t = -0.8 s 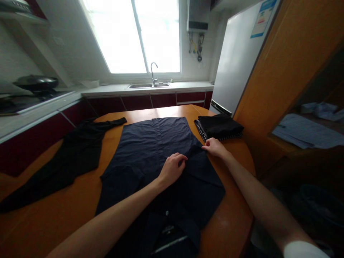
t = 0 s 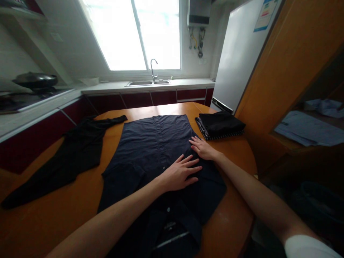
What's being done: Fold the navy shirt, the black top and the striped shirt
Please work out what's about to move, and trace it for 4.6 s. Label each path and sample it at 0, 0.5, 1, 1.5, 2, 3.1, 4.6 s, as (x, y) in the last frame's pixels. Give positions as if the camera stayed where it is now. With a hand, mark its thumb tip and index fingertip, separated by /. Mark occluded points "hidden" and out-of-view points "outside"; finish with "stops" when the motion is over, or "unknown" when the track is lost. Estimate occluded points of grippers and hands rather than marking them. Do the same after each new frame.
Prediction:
left hand: (198, 180)/(205, 169) (221, 195)/(233, 184) (209, 186)/(220, 180) (187, 168)/(191, 167) (182, 166)/(190, 167) (161, 145)/(165, 143) (185, 166)/(190, 164)
right hand: (191, 147)/(188, 141) (191, 147)/(190, 139) (191, 147)/(189, 139) (203, 138)/(198, 138) (207, 148)/(205, 148) (189, 147)/(191, 138) (198, 142)/(198, 143)

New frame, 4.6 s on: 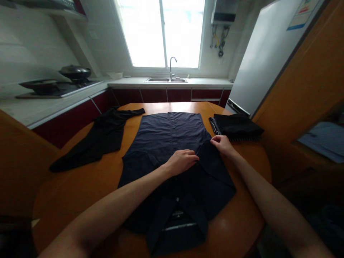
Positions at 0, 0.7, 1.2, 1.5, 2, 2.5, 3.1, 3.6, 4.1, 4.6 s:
left hand: (196, 162)/(201, 161) (200, 171)/(208, 161) (199, 172)/(207, 161) (200, 171)/(207, 160) (199, 172)/(208, 163) (185, 146)/(190, 141) (154, 118)/(160, 113) (154, 159)/(153, 149) (152, 155)/(150, 146) (152, 155)/(150, 146)
right hand: (211, 141)/(210, 142) (211, 140)/(205, 135) (212, 168)/(206, 156) (231, 197)/(220, 177) (213, 152)/(212, 143) (221, 142)/(218, 136) (195, 144)/(199, 135) (194, 148)/(199, 139) (219, 140)/(217, 141) (221, 148)/(219, 149)

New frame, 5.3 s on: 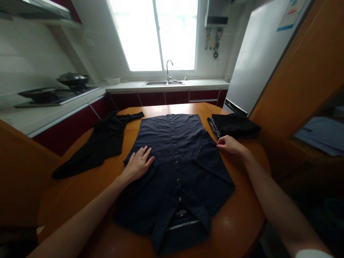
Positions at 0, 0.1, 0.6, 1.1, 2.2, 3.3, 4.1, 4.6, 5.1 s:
left hand: (152, 157)/(151, 149) (153, 157)/(151, 149) (152, 157)/(151, 149) (153, 157)/(152, 149) (161, 164)/(166, 153) (149, 242)/(173, 224) (127, 224)/(148, 210) (154, 249)/(170, 230) (160, 189)/(159, 188)
right hand: (217, 146)/(218, 147) (219, 146)/(218, 147) (218, 146)/(217, 144) (217, 141)/(216, 142) (206, 139)/(203, 133) (213, 226)/(191, 220) (212, 225)/(196, 219) (210, 224)/(198, 222) (196, 183)/(191, 179)

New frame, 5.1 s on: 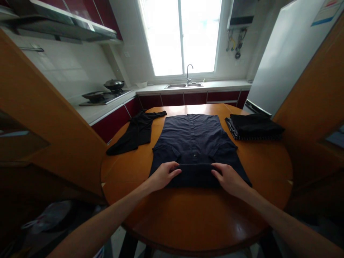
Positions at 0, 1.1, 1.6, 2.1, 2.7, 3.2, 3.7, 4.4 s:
left hand: (181, 171)/(180, 171) (198, 200)/(203, 174) (177, 200)/(183, 177) (175, 187)/(182, 172) (191, 221)/(200, 189) (193, 197)/(198, 173) (183, 193)/(192, 175) (154, 184)/(168, 179)
right hand: (212, 170)/(207, 168) (201, 194)/(198, 171) (219, 199)/(215, 175) (218, 189)/(211, 173) (209, 205)/(198, 185) (202, 199)/(197, 175) (212, 187)/(202, 177) (245, 184)/(231, 179)

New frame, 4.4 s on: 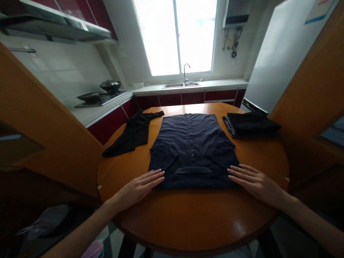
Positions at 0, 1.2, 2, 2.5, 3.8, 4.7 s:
navy button-up shirt: (192, 150) (191, 157) (189, 145) (189, 145) (190, 143) (187, 145)
left hand: (152, 186)/(166, 180) (147, 195)/(158, 193) (166, 138)/(164, 142) (165, 140)/(160, 145) (178, 138)/(180, 134) (206, 132)/(206, 134)
right hand: (243, 182)/(229, 178) (256, 192)/(244, 191) (209, 132)/(210, 135) (210, 134)/(211, 136) (213, 136)/(210, 134) (212, 133)/(211, 135)

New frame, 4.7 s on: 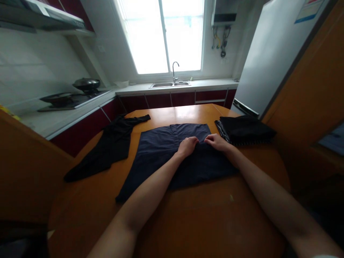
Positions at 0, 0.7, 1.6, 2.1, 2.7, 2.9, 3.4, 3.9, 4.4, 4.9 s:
left hand: (198, 140)/(199, 143) (205, 152)/(207, 145) (169, 159)/(171, 147) (146, 153)/(146, 153) (145, 152)/(145, 150) (146, 152)/(146, 149) (173, 165)/(175, 153) (173, 164)/(174, 152) (174, 181)/(176, 163) (135, 198)/(138, 176)
right hand: (205, 141)/(204, 143) (211, 138)/(206, 136) (202, 150)/(201, 141) (203, 148)/(206, 140) (204, 148)/(206, 141) (204, 148)/(207, 141) (181, 160)/(182, 148) (195, 153)/(196, 141) (199, 169)/(202, 154) (226, 169)/(225, 155)

